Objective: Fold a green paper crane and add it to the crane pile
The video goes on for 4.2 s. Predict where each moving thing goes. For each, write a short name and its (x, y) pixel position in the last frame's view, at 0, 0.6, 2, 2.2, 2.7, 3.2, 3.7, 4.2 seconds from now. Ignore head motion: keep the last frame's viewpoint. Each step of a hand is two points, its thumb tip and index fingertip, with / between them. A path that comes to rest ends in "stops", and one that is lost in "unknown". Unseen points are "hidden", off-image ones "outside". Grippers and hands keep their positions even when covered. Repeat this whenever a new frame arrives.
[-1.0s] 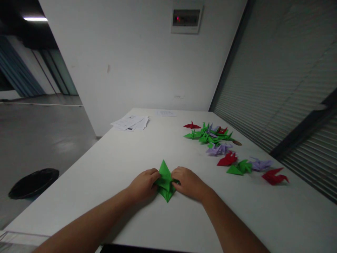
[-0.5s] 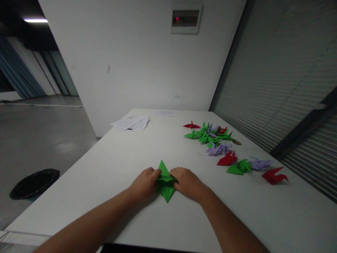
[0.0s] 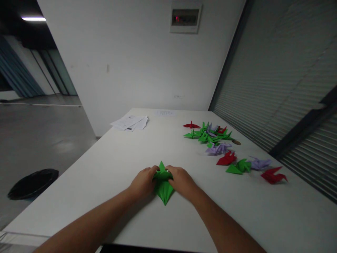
partly folded green paper crane: (163, 183) (163, 183) (160, 186) (161, 186) (162, 182) (165, 176) (168, 178) (169, 179)
left hand: (153, 180)/(159, 173) (154, 179)/(159, 171) (156, 180)/(159, 173) (155, 180)/(159, 173) (154, 177)/(157, 172) (161, 193)/(165, 193) (161, 196)/(163, 199) (159, 196)/(164, 198)
right hand: (172, 180)/(164, 172) (171, 178)/(165, 171) (169, 187)/(167, 181) (169, 183)/(168, 182) (169, 179)/(170, 182) (171, 176)/(174, 180) (175, 168)/(179, 173) (178, 166)/(180, 172)

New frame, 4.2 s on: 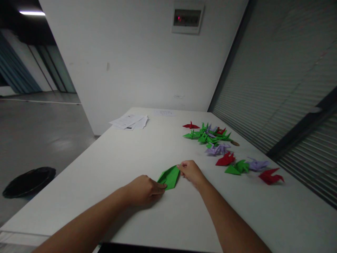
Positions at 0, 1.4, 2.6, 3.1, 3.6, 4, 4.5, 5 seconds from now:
partly folded green paper crane: (168, 179) (168, 181) (164, 178) (161, 182) stops
left hand: (159, 196)/(164, 197) (160, 190)/(169, 185) (153, 192)/(158, 193) (157, 180)/(164, 179) (159, 184)/(163, 179) (158, 185)/(162, 173) stops
right hand: (177, 165)/(180, 172) (174, 171)/(173, 174) (173, 177)/(170, 166) (173, 176)/(165, 168) (172, 174)/(168, 172) (169, 177)/(168, 172) (167, 178)/(168, 176) (167, 173)/(169, 175)

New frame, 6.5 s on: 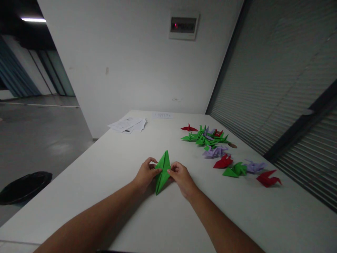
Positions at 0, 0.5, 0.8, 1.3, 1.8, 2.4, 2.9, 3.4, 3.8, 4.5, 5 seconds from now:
right hand: (165, 169)/(171, 171) (166, 169)/(172, 171) (169, 165)/(171, 170) (164, 172)/(170, 169) (166, 171)/(172, 164) (167, 170)/(172, 171) (166, 170)/(173, 173) (166, 171)/(174, 175) (166, 170)/(174, 174) (165, 171)/(174, 174) (164, 174)/(173, 176)

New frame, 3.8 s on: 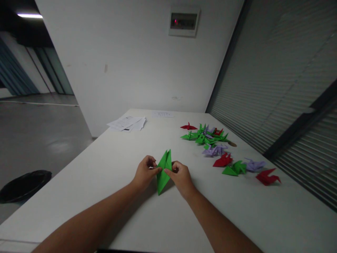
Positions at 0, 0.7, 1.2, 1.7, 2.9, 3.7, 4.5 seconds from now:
partly folded green paper crane: (164, 172) (164, 173) (163, 176) (164, 176) (164, 170) (163, 175) (167, 180)
left hand: (161, 169)/(155, 163) (163, 170)/(160, 164) (163, 171)/(162, 162) (164, 169)/(161, 169) (165, 172)/(163, 167) (165, 171)/(157, 162) (160, 179)/(165, 182)
right hand: (165, 169)/(173, 173) (165, 170)/(174, 172) (164, 173)/(172, 175) (164, 170)/(171, 174) (166, 168)/(168, 170) (166, 170)/(170, 166) (170, 177)/(165, 178)

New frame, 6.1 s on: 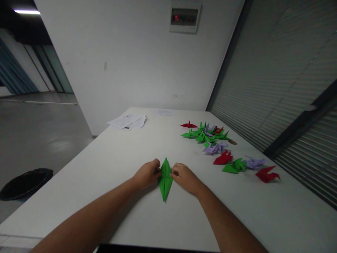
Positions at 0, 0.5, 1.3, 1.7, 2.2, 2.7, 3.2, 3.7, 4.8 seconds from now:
left hand: (158, 174)/(160, 169) (160, 174)/(166, 173) (161, 184)/(161, 185) (161, 183)/(164, 182) (162, 185)/(164, 184) (164, 186)/(165, 185) (166, 190)/(172, 182) unknown
right hand: (171, 175)/(173, 178) (173, 177)/(172, 173) (176, 177)/(170, 179) (177, 176)/(171, 174) (171, 175)/(168, 176) (171, 178)/(170, 175) (172, 176)/(173, 175) (172, 173)/(176, 171) (172, 186)/(165, 175)

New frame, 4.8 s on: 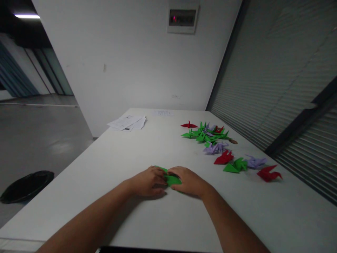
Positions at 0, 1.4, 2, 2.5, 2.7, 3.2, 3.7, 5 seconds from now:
partly folded green paper crane: (169, 178) (168, 176) (172, 176) (170, 175) (168, 173) (165, 168) (167, 167) (169, 173)
left hand: (165, 194)/(169, 190) (156, 182)/(157, 185) (167, 195)/(174, 181) (161, 187)/(169, 181) (159, 182)/(165, 179) (157, 175)/(163, 171) (163, 186)/(169, 176) (163, 201)/(174, 197)
right hand: (172, 186)/(165, 175) (174, 177)/(171, 171) (175, 176)/(171, 171) (177, 176)/(174, 177) (178, 174)/(174, 176) (178, 178)/(172, 177) (176, 188)/(170, 187) (173, 171)/(172, 162)

